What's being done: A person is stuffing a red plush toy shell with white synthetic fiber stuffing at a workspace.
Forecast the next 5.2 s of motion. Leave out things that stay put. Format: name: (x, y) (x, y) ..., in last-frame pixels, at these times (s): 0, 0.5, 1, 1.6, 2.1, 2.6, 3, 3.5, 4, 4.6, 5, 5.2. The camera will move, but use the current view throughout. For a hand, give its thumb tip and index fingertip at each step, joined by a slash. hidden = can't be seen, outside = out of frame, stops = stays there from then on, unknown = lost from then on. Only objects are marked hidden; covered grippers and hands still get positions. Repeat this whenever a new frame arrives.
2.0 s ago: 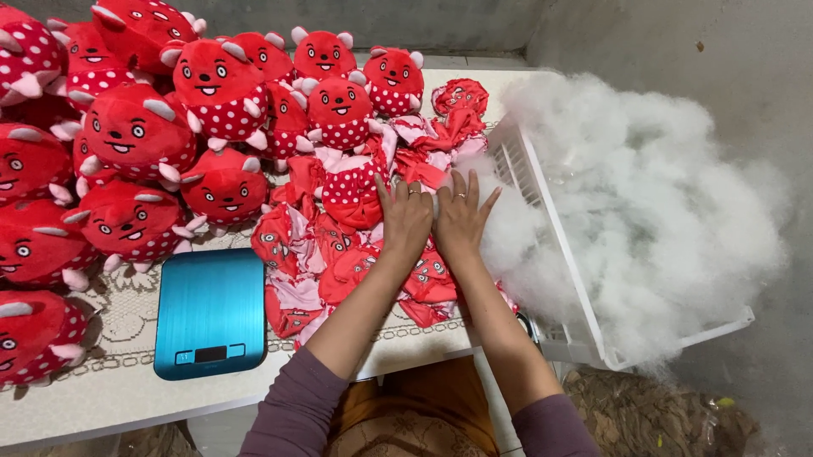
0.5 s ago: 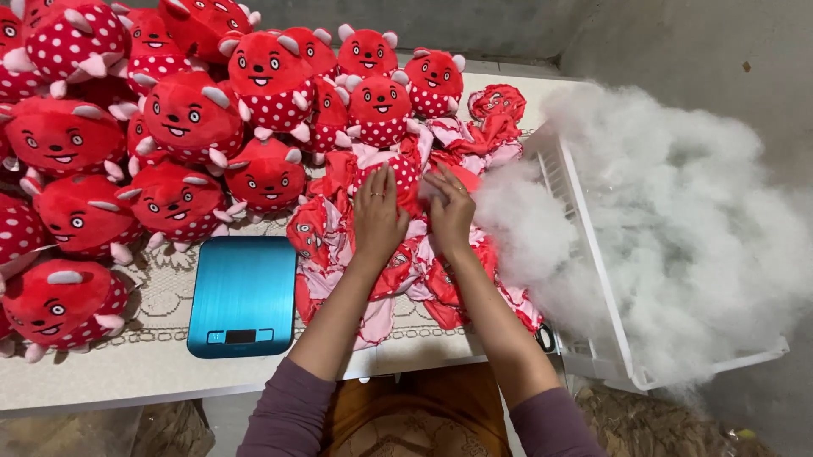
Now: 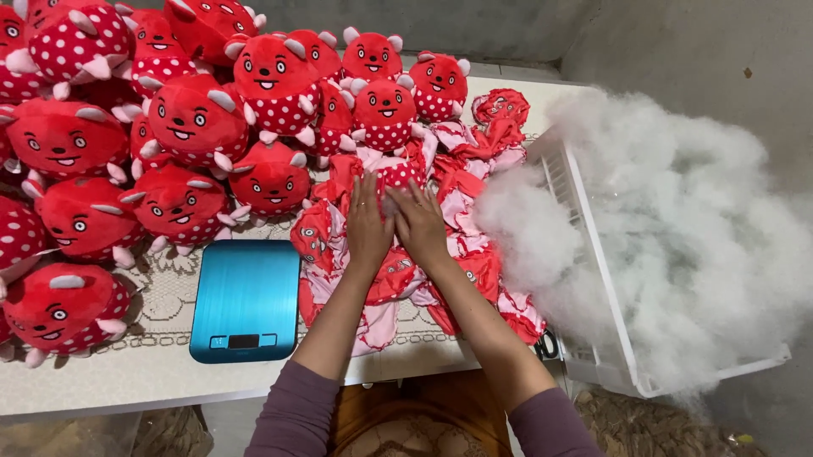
red polka-dot plush toy shell: (396, 187) (395, 186) (395, 186) (398, 186) (396, 186) (398, 191) (398, 195) (396, 205) stops
left hand: (388, 211)/(378, 174) (386, 210)/(387, 189) (387, 213)/(388, 188) (402, 216)/(405, 192) (403, 218)/(405, 196) (403, 215)/(403, 191) (386, 216)/(394, 189) (392, 219)/(399, 199) (380, 216)/(385, 191) (386, 210)/(396, 186) (383, 216)/(393, 193) (389, 218)/(396, 196)
right hand: (396, 212)/(384, 189) (397, 214)/(395, 204) (395, 202)/(394, 192) (411, 194)/(415, 173) (406, 193)/(399, 175) (405, 181)/(400, 172) (409, 194)/(404, 186) (401, 189)/(389, 170) (405, 226)/(389, 186) (406, 203)/(388, 173) (419, 212)/(390, 178) (405, 198)/(389, 181)

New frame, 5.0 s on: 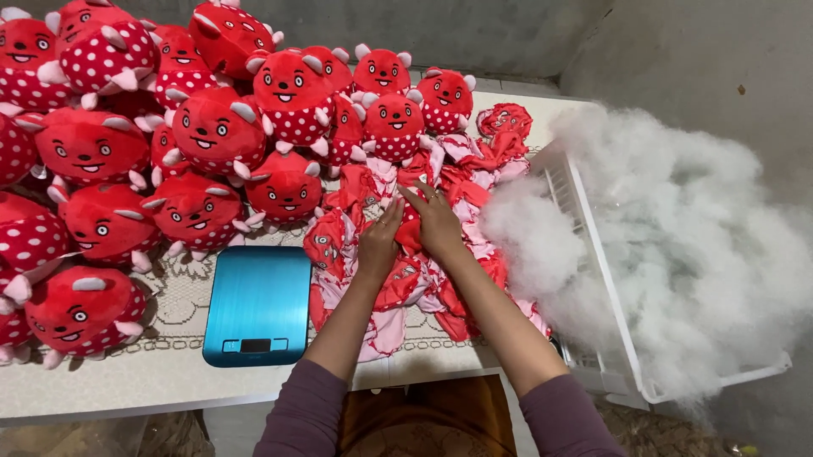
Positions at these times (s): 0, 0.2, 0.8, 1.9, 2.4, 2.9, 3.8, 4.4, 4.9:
right hand: (427, 221)/(400, 188) (413, 208)/(399, 191) (411, 244)/(399, 194) (393, 224)/(398, 190) (408, 211)/(398, 195) (408, 210)/(400, 188) (427, 228)/(401, 206) (395, 234)/(403, 181) (417, 224)/(405, 192)

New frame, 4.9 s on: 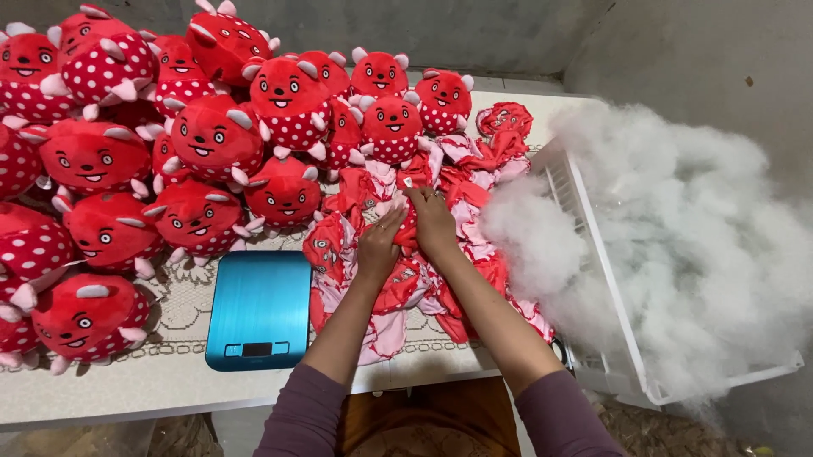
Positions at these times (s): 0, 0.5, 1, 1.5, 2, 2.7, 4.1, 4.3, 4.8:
red polka-dot plush toy shell: (405, 220) (401, 204) (405, 205) (406, 204) (406, 205) (401, 208) (402, 219) stops
left hand: (393, 234)/(408, 211) (385, 232)/(399, 202) (393, 221)/(405, 208) (390, 224)/(393, 200) (401, 225)/(399, 211) (398, 221)/(391, 219) (394, 224)/(393, 228) (392, 225)/(393, 228) (397, 227)/(402, 209)
right hand: (417, 224)/(404, 192) (411, 208)/(400, 190) (422, 219)/(410, 194) (421, 224)/(409, 209) (419, 219)/(413, 204) (413, 213)/(403, 200) stops

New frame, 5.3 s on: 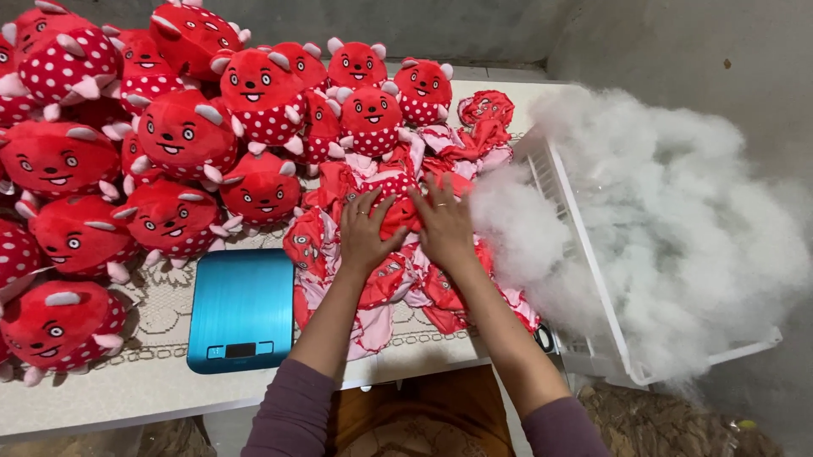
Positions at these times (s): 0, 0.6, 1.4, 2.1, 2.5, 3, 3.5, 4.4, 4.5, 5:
wad of white fiber stuffing: hidden (476, 213) (471, 203) (467, 208) (463, 207) (461, 213) (461, 213) (421, 203) (417, 204) (392, 216)
left hand: (406, 229)/(393, 198) (462, 222)/(470, 189) (457, 210)/(468, 190) (450, 210)/(459, 197) (448, 210)/(447, 200) (446, 215)/(446, 217) (443, 215)/(445, 215) (414, 210)/(414, 192) (416, 223)/(411, 194) (391, 230)/(383, 192)
right hand: (424, 227)/(409, 189) (465, 217)/(462, 209) (465, 205)/(470, 194) (470, 214)/(474, 210) (455, 210)/(455, 201) (473, 208)/(473, 202) (474, 212)/(476, 202) (417, 217)/(414, 183) (414, 212)/(411, 185) (393, 228)/(392, 216)

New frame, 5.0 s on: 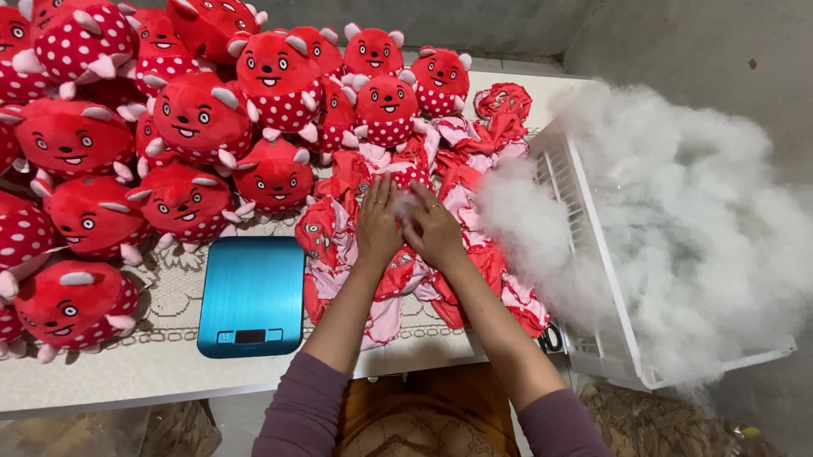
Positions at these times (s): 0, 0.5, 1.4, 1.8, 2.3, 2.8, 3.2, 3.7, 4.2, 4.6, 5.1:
left hand: (403, 222)/(396, 183) (401, 209)/(402, 183) (401, 208)/(403, 182) (402, 208)/(402, 196) (401, 206)/(403, 185) (399, 205)/(401, 184) (400, 209)/(402, 190) (396, 224)/(405, 180) (393, 211)/(409, 182) (406, 211)/(411, 188) (407, 214)/(409, 197)
right hand: (405, 219)/(404, 208) (414, 214)/(411, 192) (417, 228)/(411, 217) (395, 187)/(388, 182) (407, 220)/(408, 202) (405, 213)/(405, 198) (403, 179)/(393, 177) (426, 200)/(407, 172) (421, 197)/(406, 177) (419, 191)/(410, 180) (400, 172)/(396, 172)

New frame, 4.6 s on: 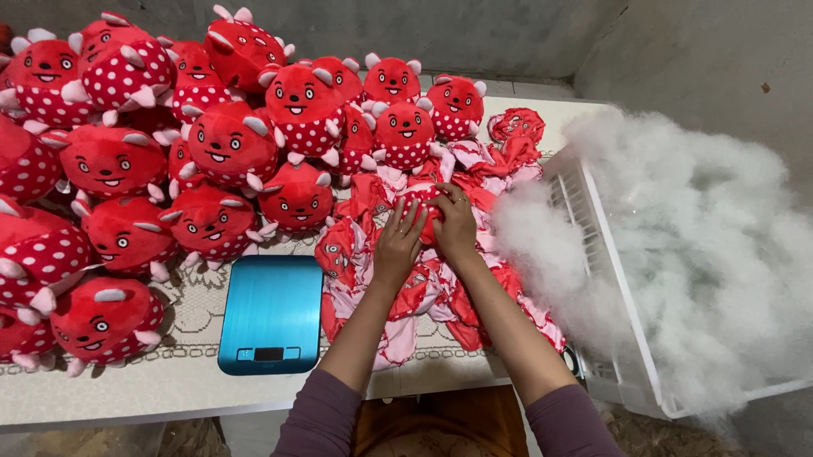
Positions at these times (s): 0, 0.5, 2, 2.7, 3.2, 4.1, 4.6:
red polka-dot plush toy shell: (422, 213) (416, 218) (416, 229) (416, 227) (414, 228) (418, 228) (419, 217)
left hand: (422, 233)/(429, 210) (424, 236)/(425, 219) (400, 236)/(412, 208) (404, 237)/(417, 211) (400, 238)/(411, 212) (404, 236)/(418, 213) (402, 233)/(418, 207)
right hand: (436, 212)/(427, 203) (417, 195)/(413, 195) (424, 224)/(415, 206) (421, 217)/(412, 183) (425, 217)/(404, 198) (426, 217)/(417, 197) (427, 221)/(431, 178)

